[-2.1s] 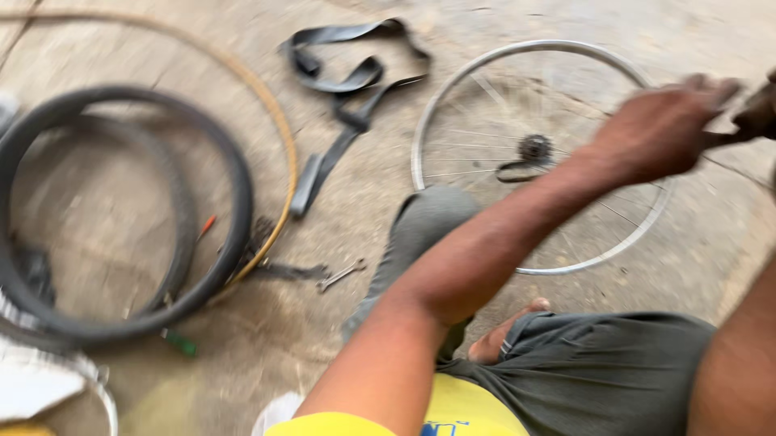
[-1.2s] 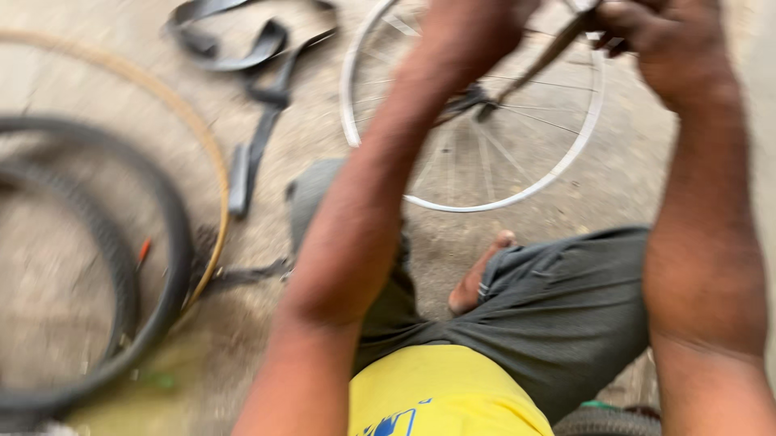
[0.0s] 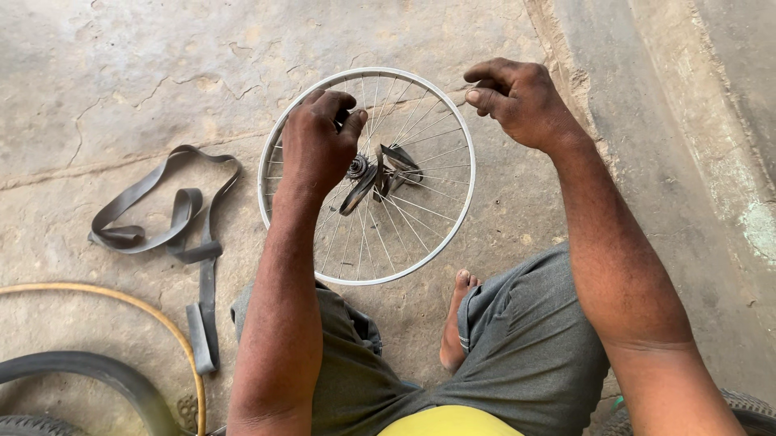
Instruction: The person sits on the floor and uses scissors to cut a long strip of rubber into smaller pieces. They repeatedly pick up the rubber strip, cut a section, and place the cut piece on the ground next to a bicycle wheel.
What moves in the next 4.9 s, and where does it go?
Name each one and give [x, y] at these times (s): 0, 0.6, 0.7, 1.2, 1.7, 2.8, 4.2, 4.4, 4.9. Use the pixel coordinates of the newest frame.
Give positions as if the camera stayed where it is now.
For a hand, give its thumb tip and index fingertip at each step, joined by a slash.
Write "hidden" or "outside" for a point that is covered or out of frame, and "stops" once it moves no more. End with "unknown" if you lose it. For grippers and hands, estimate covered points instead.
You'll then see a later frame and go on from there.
large metal scissors: outside outside outside outside outside [314, 206] [423, 193] [474, 105] [420, 196]
long wide grey rubber strip: [184, 224] [184, 224] [184, 224] [184, 224] [184, 224] [184, 224] [138, 202] [165, 218] [255, 209]
left hand: [362, 114]/[352, 108] [209, 151]/[207, 148] [219, 216]/[210, 214] [264, 433]/[253, 416] outside/[223, 423] [242, 188]/[271, 164] [98, 207]/[88, 202] [206, 129]/[191, 115] [321, 148]/[316, 145]
right hand: [470, 95]/[470, 77] [492, 77]/[489, 65] [487, 66]/[484, 58] [328, 184]/[319, 163] [339, 183]/[336, 169] [363, 228]/[361, 208] [469, 166]/[461, 185] [531, 138]/[515, 132] [431, 199]/[426, 175]

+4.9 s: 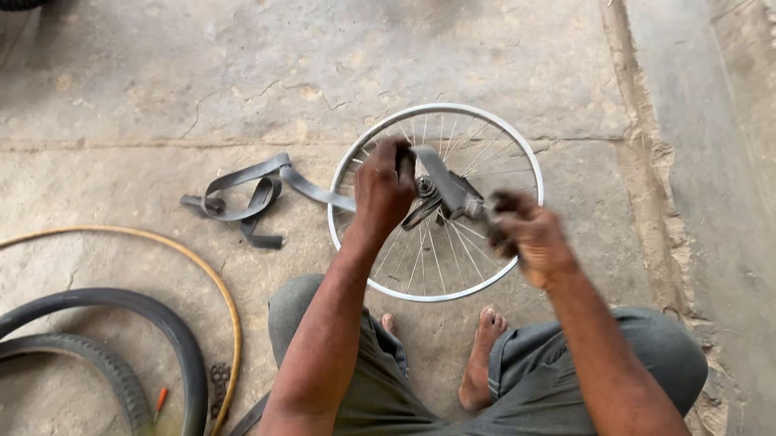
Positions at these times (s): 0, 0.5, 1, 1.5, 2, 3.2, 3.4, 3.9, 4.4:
large metal scissors: [491, 216] [550, 164] [581, 140] [763, 133] [532, 148] hidden hidden hidden [756, 182]
long wide grey rubber strip: [333, 197] [357, 200] [374, 238] [485, 189] [450, 187] [511, 236] [543, 299] [510, 265] [521, 265]
narrow brownish-black rubber strip: [439, 208] [439, 208] [439, 208] [439, 208] [439, 208] [439, 208] [439, 208] [470, 197] [513, 192]
left hand: [408, 153]/[404, 150] [454, 179]/[437, 167] [499, 237]/[490, 187] [429, 219]/[424, 214] [433, 168]/[458, 163] [471, 248]/[462, 258] [460, 261]/[453, 260] [414, 233]/[413, 226] [457, 174]/[453, 181]
right hand: [501, 221]/[499, 198] [544, 204]/[518, 193] [530, 183]/[557, 159] [731, 119]/[737, 119] [530, 155]/[511, 152] outside/[752, 157] outside/[756, 166] outside/[763, 181] [772, 158]/[744, 168]

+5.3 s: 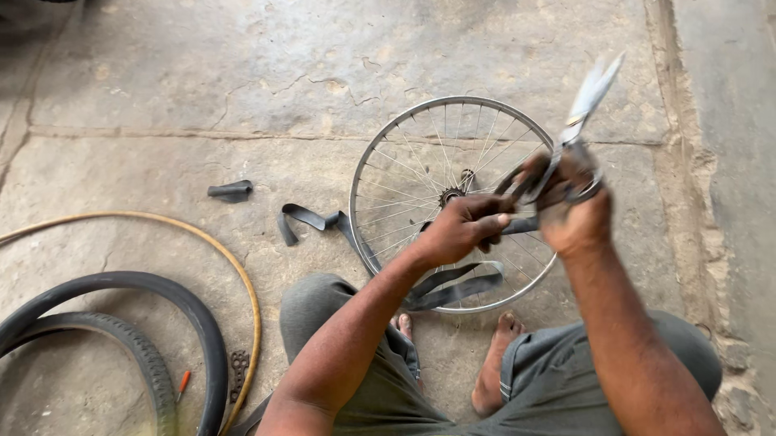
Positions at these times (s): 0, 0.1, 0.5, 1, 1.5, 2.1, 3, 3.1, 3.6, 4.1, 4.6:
large metal scissors: [576, 131] [613, 132] outside outside [688, 150] [610, 159] [661, 156] [667, 156] [731, 154] [690, 160] [647, 174]
narrow brownish-black rubber strip: [509, 188] [526, 185] [571, 163] [583, 180] [623, 189] [601, 177] [614, 182] [619, 181] [612, 169] [599, 188] [489, 193]
left hand: [503, 219]/[511, 208] [491, 217]/[494, 214] [380, 136]/[374, 153] [316, 162]/[304, 163] [407, 162]/[400, 146] [519, 230]/[513, 241] [512, 223]/[510, 217] [510, 225]/[508, 222] [480, 203]/[479, 208] [487, 211]/[484, 207] [457, 180]/[454, 183]
right hand: [574, 150]/[557, 145] [628, 133]/[611, 133] outside outside [692, 138]/[676, 136] [600, 150]/[596, 154] [636, 157]/[643, 152] [642, 160]/[653, 148] [698, 153]/[737, 133] [671, 150]/[690, 129] [629, 167]/[655, 142]

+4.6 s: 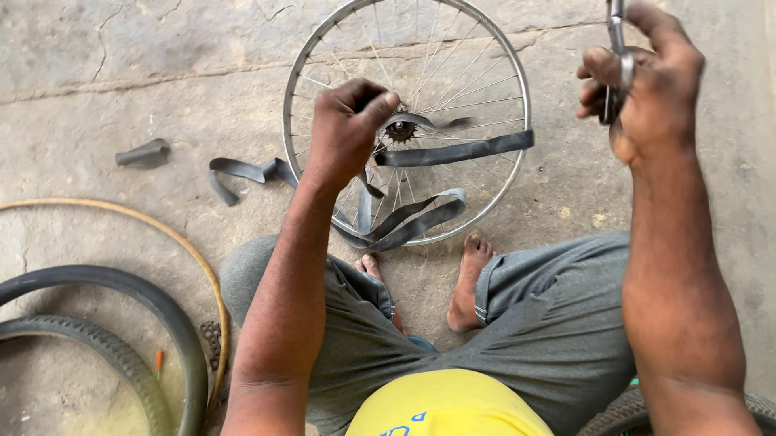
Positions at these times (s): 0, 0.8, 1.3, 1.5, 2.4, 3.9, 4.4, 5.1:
large metal scissors: [616, 55] [401, 195] [420, 166] [418, 167] [463, 119] [438, 156] [413, 162] [421, 152]
narrow brownish-black rubber strip: [406, 121] [341, 87] [378, 95] [387, 103] [395, 114] [385, 67] [379, 90] [393, 107]
left hand: [394, 97]/[392, 101] [317, 65]/[320, 67] [368, 94]/[369, 97] [375, 99]/[376, 101] [386, 106]/[396, 90] [370, 88]/[375, 81] [366, 76]/[368, 78] [383, 91]/[386, 96]
right hand: [596, 48]/[625, 9] [450, 253]/[405, 226] [444, 244]/[420, 176] [437, 249]/[425, 172] [436, 187]/[446, 138] [443, 204]/[429, 181] [431, 232]/[418, 173] [428, 227]/[428, 162]

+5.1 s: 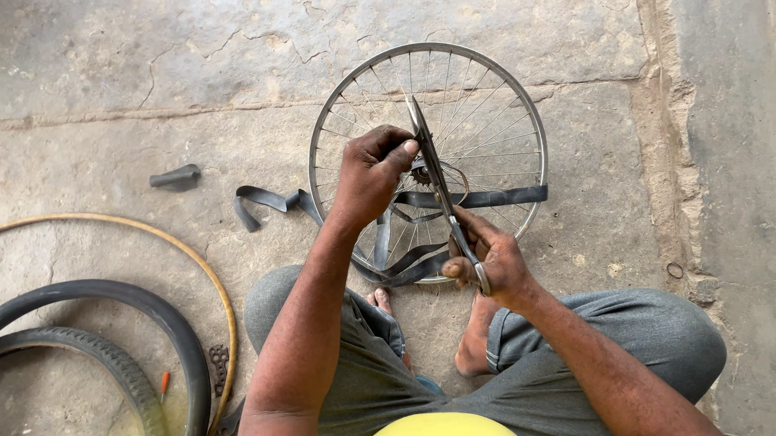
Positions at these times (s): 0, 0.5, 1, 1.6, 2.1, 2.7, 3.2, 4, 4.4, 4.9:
large metal scissors: [445, 200] [444, 207] [439, 205] [525, 148] [531, 140] [528, 138] [529, 138] [528, 153] [418, 193] [403, 180]
narrow brownish-black rubber strip: [422, 157] [425, 158] [424, 167] [443, 171] [488, 199] [479, 204] [477, 211] [390, 165] [360, 159] [341, 152]
left hand: [413, 143]/[415, 147] [416, 155]/[414, 167] [409, 155]/[412, 164] [433, 170]/[442, 154] [481, 200]/[487, 198] [475, 191]/[483, 180] [481, 195]/[486, 194] [381, 124]/[384, 120] [344, 108]/[352, 112] [319, 114]/[326, 108]
right hand: [449, 273]/[450, 208] [452, 283]/[447, 209] [443, 279]/[445, 210] [489, 206]/[499, 172] [503, 200]/[506, 172] [502, 202]/[508, 158] [499, 203]/[512, 153] [493, 192]/[516, 148] [440, 223]/[433, 182] [407, 214]/[417, 173]

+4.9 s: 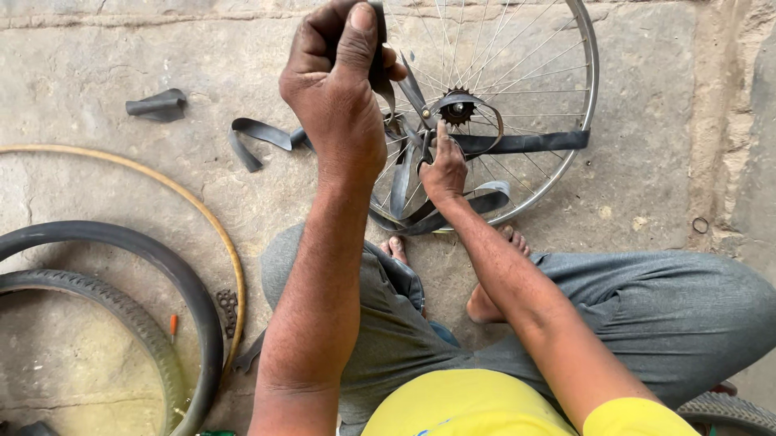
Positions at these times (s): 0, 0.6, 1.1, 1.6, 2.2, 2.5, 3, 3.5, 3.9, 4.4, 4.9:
large metal scissors: [426, 115] [453, 82] [624, 57] [651, 41] [649, 46] [653, 38] [632, 26] outside outside outside [608, 6]
narrow brownish-black rubber strip: [383, 79] [434, 78] [546, 142] [562, 145] [547, 137] [561, 135] [547, 114] [526, 102] [532, 108] [531, 127] [526, 124]
left hand: [360, 22]/[366, 14] [428, 43]/[433, 36] [539, 136]/[542, 126] [564, 155]/[569, 139] [550, 149]/[545, 117] [561, 149]/[565, 121] [544, 115]/[548, 98] [517, 96]/[524, 88] [522, 110]/[525, 95] [489, 105]/[522, 91] [523, 117]/[524, 98]
right hand: [426, 155]/[444, 107] [425, 110]/[457, 74] [576, 156]/[599, 79] [592, 148]/[616, 65] [581, 143]/[618, 61] [585, 130]/[625, 55] [574, 124]/[596, 52] [551, 113]/[587, 25] [555, 117]/[601, 12] [577, 113]/[586, 37] [555, 117]/[581, 30]

